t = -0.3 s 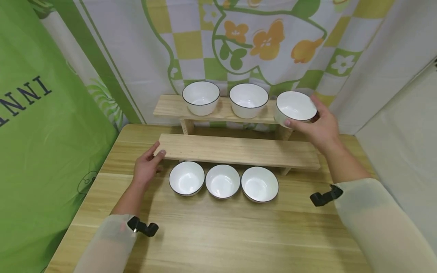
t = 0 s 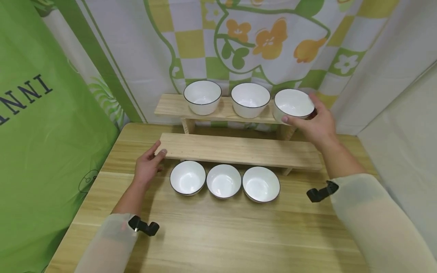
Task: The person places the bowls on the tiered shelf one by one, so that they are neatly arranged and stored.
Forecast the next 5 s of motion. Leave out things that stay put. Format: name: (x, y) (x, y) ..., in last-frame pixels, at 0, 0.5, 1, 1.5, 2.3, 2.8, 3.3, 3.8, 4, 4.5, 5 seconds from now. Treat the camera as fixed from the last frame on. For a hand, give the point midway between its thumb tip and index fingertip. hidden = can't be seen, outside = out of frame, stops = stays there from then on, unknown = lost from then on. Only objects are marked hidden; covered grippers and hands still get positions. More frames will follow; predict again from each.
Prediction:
left hand: (166, 145) (166, 144) (167, 145) (167, 146) (167, 146) (167, 145) (167, 145) (167, 145) (166, 145) (163, 156) (177, 171)
right hand: (296, 105) (295, 102) (294, 102) (309, 108) (312, 129) (314, 143) (309, 151) (310, 151) unknown

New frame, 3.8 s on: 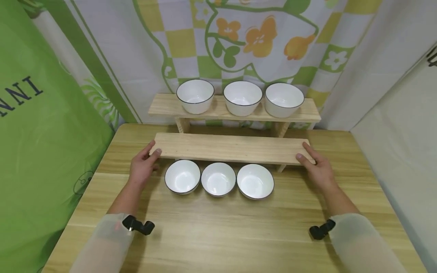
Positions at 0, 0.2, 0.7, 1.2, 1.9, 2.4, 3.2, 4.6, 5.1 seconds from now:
white bowl with dark rim: (182, 177) (182, 177) (182, 177) (182, 177) (183, 177) (182, 178) (180, 173) (206, 153) (223, 149)
left hand: (161, 145) (161, 145) (158, 156) (172, 171) (183, 178) (184, 177) (182, 174) (209, 155) (223, 148)

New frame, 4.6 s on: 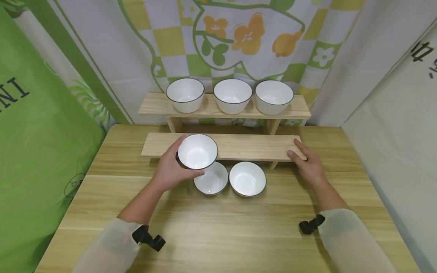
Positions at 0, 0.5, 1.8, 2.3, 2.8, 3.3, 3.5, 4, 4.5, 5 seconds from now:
white bowl with dark rim: (197, 152) (214, 148) (252, 144) (260, 140) (264, 139) stops
left hand: (200, 153) (214, 147) (251, 143) (259, 139) (264, 137) (264, 136) (260, 136) (249, 138) (239, 143) (230, 150)

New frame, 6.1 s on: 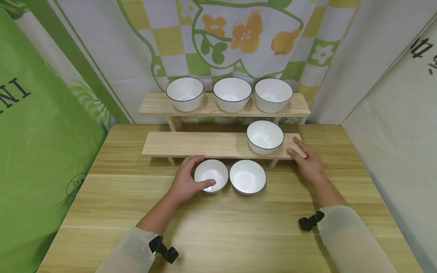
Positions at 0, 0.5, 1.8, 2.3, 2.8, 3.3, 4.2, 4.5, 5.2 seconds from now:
white bowl with dark rim: (211, 176) (211, 176) (209, 174) (210, 166) (213, 157) (215, 150) (224, 139) (225, 137) (226, 136)
left hand: (213, 169) (214, 175) (212, 173) (213, 166) (216, 156) (218, 148) (226, 137) (226, 135) (228, 134)

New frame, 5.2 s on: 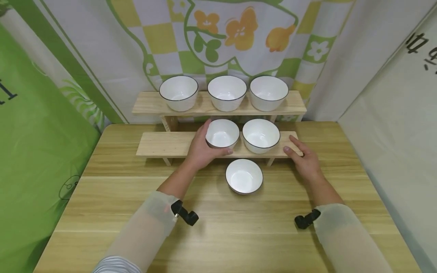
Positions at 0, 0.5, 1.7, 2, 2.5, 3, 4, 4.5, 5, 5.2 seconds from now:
white bowl with dark rim: (244, 177) (244, 177) (244, 177) (244, 177) (244, 177) (244, 176) (243, 177) (240, 177) (231, 176) (226, 175)
left hand: (224, 133) (220, 135) (220, 163) (224, 169) (234, 176) (241, 177) (243, 177) (240, 177) (230, 176) (226, 175)

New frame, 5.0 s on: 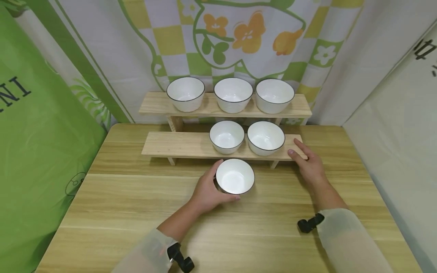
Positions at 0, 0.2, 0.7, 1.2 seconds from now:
white bowl with dark rim: (235, 177) (230, 176) (217, 171) (201, 164)
left hand: (234, 177) (231, 176) (217, 172) (202, 165)

